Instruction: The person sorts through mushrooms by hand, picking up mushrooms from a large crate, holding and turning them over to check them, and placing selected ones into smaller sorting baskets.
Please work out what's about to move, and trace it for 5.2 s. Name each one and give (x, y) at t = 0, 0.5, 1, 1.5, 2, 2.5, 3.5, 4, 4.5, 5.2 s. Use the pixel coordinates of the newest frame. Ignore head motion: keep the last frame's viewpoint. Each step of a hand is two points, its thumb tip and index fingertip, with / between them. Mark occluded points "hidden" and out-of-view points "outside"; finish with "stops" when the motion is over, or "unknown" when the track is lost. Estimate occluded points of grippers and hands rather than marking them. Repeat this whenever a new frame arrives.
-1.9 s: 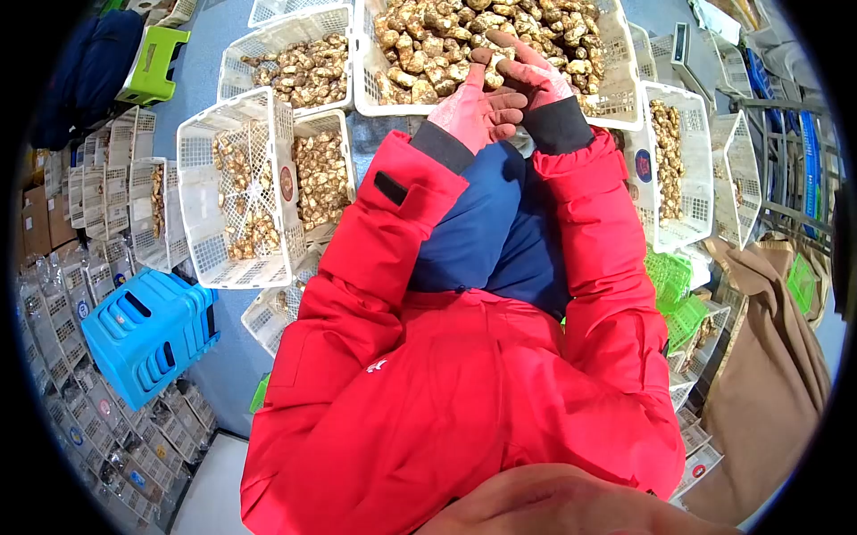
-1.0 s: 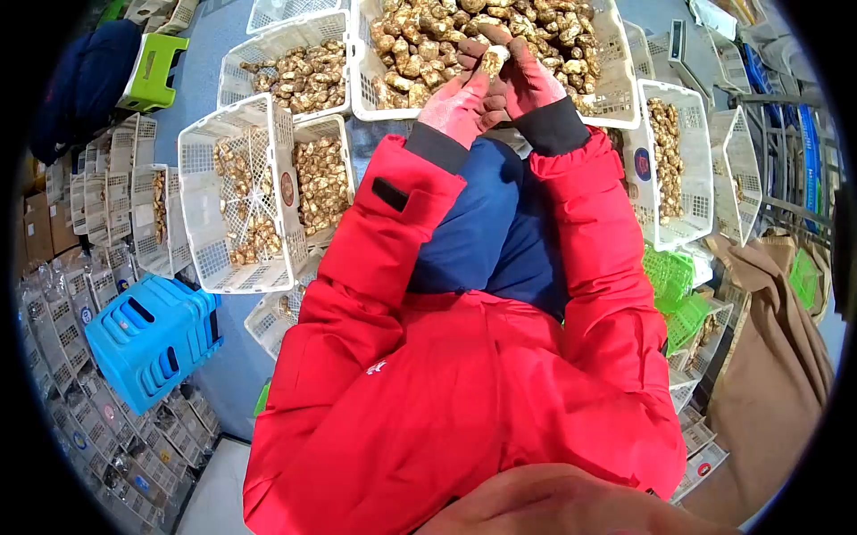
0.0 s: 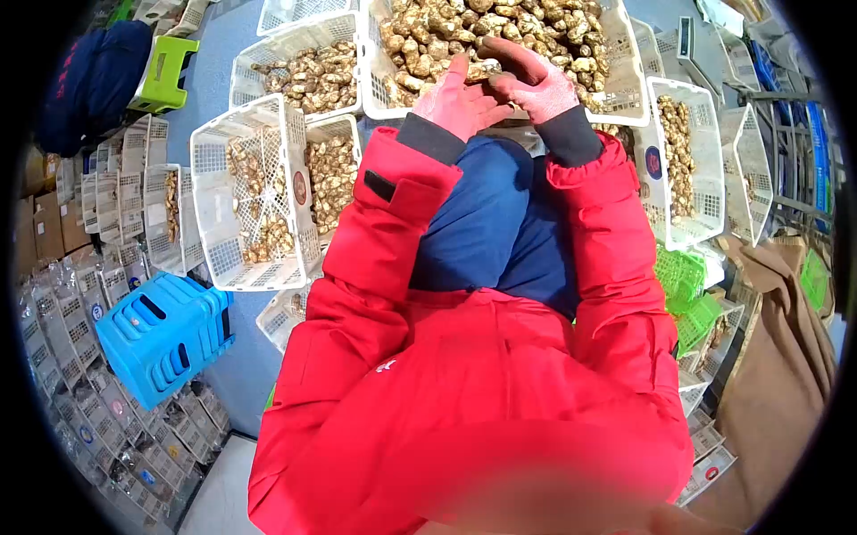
pale matsutake mushroom: (481, 71) (485, 77) (479, 76) (474, 68) (498, 56) (489, 52) (474, 51) (427, 95) (421, 83) (610, 85)
left hand: (453, 52)/(491, 78) (402, 44)/(454, 24) (404, 45)/(450, 20) (385, 56)/(437, 37) (413, 56)/(456, 32) (427, 60)/(461, 30) (429, 76)/(430, 71) (366, 98)/(387, 51) (330, 88)/(369, 48) (409, 74)/(442, 50)
right hand: (500, 80)/(492, 42) (509, 72)/(494, 59) (503, 69)/(491, 59) (511, 59)/(486, 49) (513, 55)/(503, 32) (496, 57)/(490, 33) (484, 47)/(478, 35) (438, 85)/(436, 68) (426, 81)/(424, 65) (607, 92)/(613, 65)

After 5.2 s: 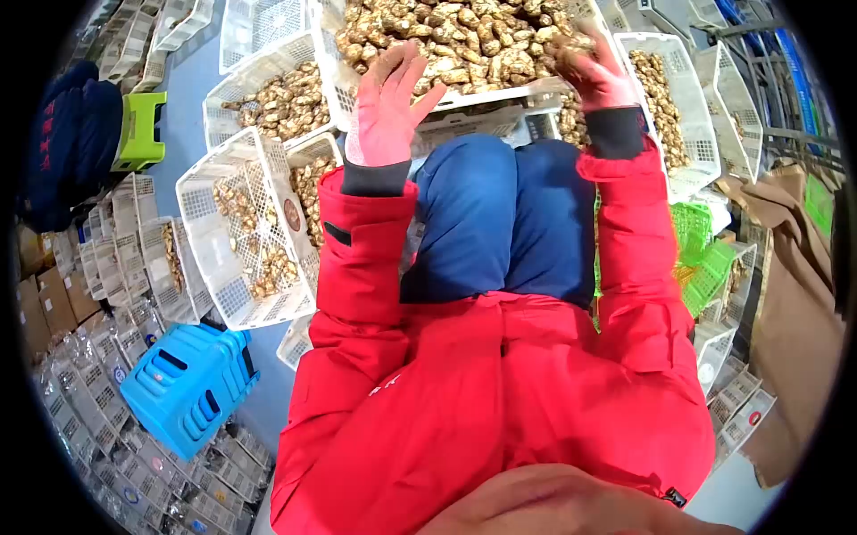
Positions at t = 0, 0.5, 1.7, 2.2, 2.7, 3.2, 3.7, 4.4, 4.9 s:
stubby cream and brown mushroom: hidden (526, 32) (565, 53) hidden hidden hidden hidden hidden hidden
thick mottled mushroom: hidden hidden hidden hidden (512, 18) (526, 20) (514, 26) (410, 81) hidden
left hand: (366, 79)/(396, 49) (402, 60)/(433, 50) (444, 70)/(467, 68) (413, 64)/(440, 60) (406, 65)/(434, 60) (424, 65)/(451, 63) (423, 68)/(447, 62) (397, 79)/(409, 61) (307, 199)/(301, 192)
right hand: (574, 54)/(575, 26) (538, 31)/(530, 29) (599, 38)/(557, 20) outside (518, 16)/(511, 7) (534, 24)/outside (525, 28)/(504, 4) (523, 25)/(504, 20) (488, 25)/(499, 6)

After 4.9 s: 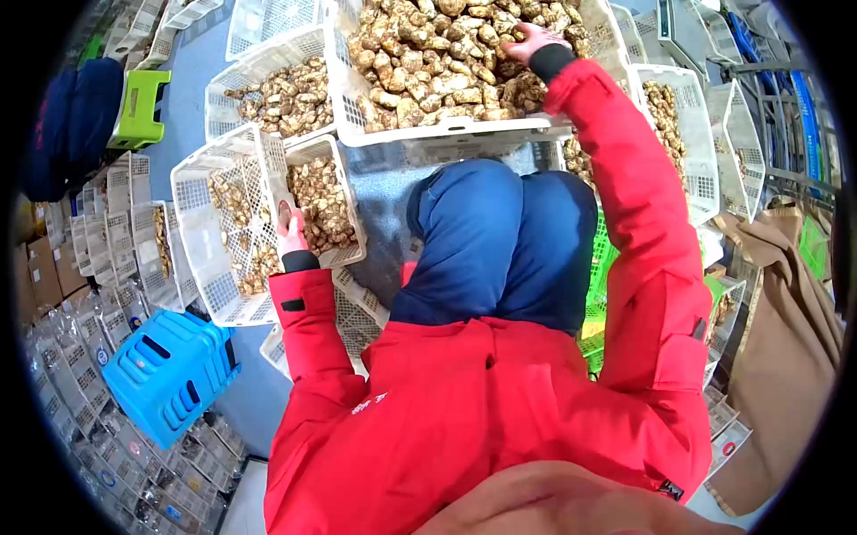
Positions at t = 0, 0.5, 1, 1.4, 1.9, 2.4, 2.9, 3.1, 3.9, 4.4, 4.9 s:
large brown-capped mushroom: (510, 47) (512, 52) (451, 74) (309, 110) hidden hidden hidden hidden hidden hidden hidden
small pale-stemmed mushroom: hidden hidden hidden (488, 33) (456, 69) (358, 82) (343, 99) (351, 94) (399, 86) (403, 78) (406, 83)
left hand: (304, 208)/(297, 198) (400, 114)/(417, 100) (410, 106)/(411, 90) (294, 104)/(299, 101) (443, 78)/(440, 56) (346, 86)/(351, 64) (351, 108)/(341, 82) (362, 108)/(345, 80) (369, 94)/(404, 95) (388, 105)/(383, 82) (403, 107)/(392, 89)
right hand: (508, 46)/(521, 26) (507, 53)/(507, 30) (461, 98)/(456, 59) (484, 38)/(495, 13) (479, 85)/(470, 44) (527, 31)/(513, 19) (528, 37)/(515, 27) (485, 52)/(471, 41) (413, 89)/(396, 64) (412, 89)/(393, 56) (417, 93)/(391, 64)

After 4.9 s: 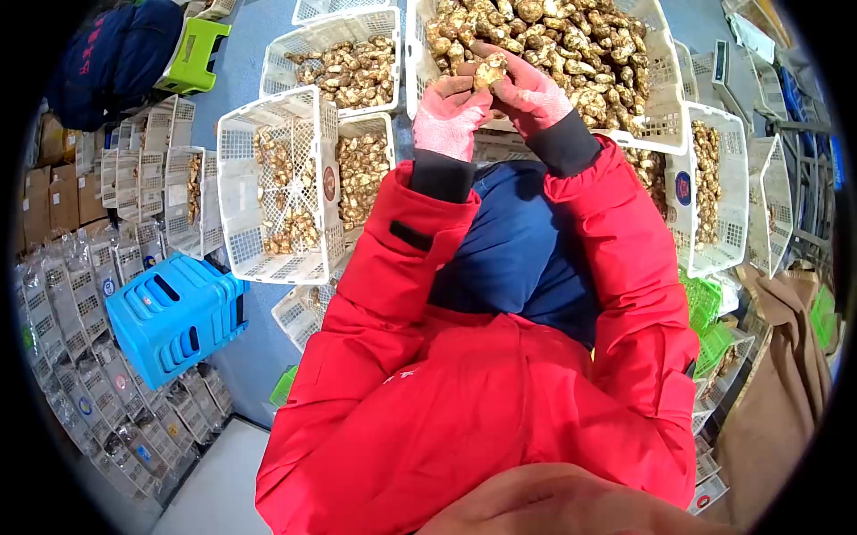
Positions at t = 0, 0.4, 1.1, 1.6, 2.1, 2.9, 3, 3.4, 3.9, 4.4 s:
small pale-stemmed mushroom: (489, 72) (490, 69) (462, 86) hidden hidden hidden hidden hidden hidden hidden
small brown mushroom: hidden hidden hidden (583, 89) (578, 69) hidden hidden hidden hidden hidden
small round-capped mushroom: hidden hidden hidden hidden hidden hidden (580, 93) (629, 91) (630, 132) hidden
left hand: (481, 94)/(471, 76) (477, 96)/(464, 85) (465, 96)/(471, 97) (375, 120)/(361, 108) (514, 99)/(513, 82) (519, 92)/(523, 86) (514, 91)/(518, 85) (521, 95)/(527, 88) (576, 125)/(577, 112) (495, 88)/(503, 82)
right hand: (501, 82)/(478, 52) (503, 74)/(480, 51) (480, 110)/(480, 70) (583, 98)/(589, 78) (588, 79)/(580, 51) (632, 104)/(640, 83) (582, 95)/(590, 77) (626, 91)/(621, 69) (652, 135)/(652, 98) (546, 103)/(547, 87)

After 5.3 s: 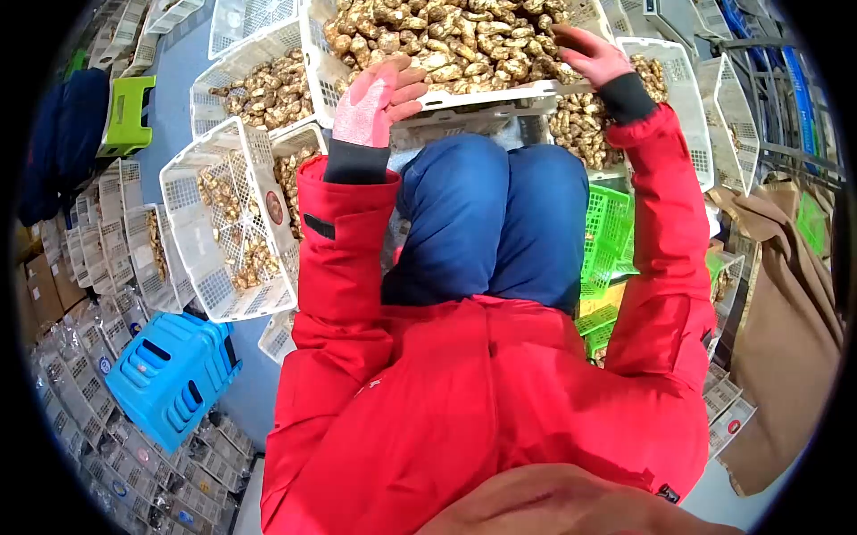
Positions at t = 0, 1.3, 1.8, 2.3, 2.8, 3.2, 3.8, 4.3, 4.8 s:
short tan mushroom: hidden hidden (456, 53) (455, 49) (614, 71) hidden hidden hidden hidden
large thick-stemmed mushroom: hidden hidden hidden hidden hidden hidden (426, 63) (393, 64) (384, 72)
left hand: (385, 71)/(402, 61) (366, 71)/(387, 60) (354, 76)/(379, 69) (436, 83)/(449, 73) (373, 83)/(400, 75) (327, 87)/(354, 78) (356, 86)/(377, 76) (395, 83)/(391, 71) (362, 87)/(399, 81)
right hand: (563, 59)/(560, 31) (555, 51)/(553, 22) (463, 56)/(453, 42) (465, 62)/(444, 22) (615, 74)/(614, 44) (441, 58)/(424, 38) (431, 73)/(422, 49) (417, 47)/(406, 35) (399, 41)/(373, 42)

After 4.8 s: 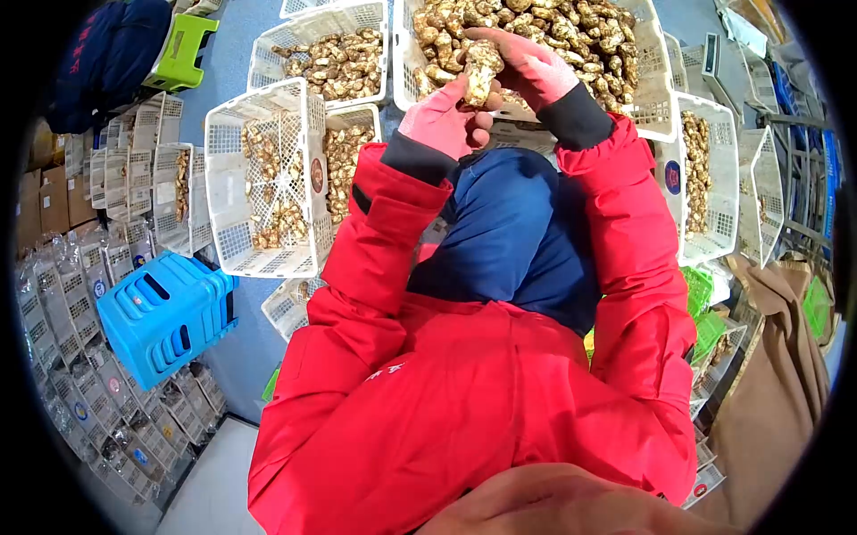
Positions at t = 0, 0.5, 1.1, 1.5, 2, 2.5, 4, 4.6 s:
large thick-stemmed mushroom: (481, 72) (452, 75) (458, 77) (457, 90) (457, 77) (457, 85) (445, 73) (685, 206)
left hand: (457, 80)/(490, 85) (439, 80)/(472, 90) (445, 79)/(484, 91) (461, 95)/(483, 105) (458, 92)/(476, 107) (452, 91)/(480, 106) (459, 92)/(462, 100) (644, 217)/(645, 191)
right hand: (505, 49)/(477, 42) (500, 38)/(484, 31) (476, 56)/(455, 53) (473, 56)/(449, 55) (471, 49)/(459, 40) (472, 55)/(451, 56) (482, 72)/(476, 51) (658, 218)/(691, 208)

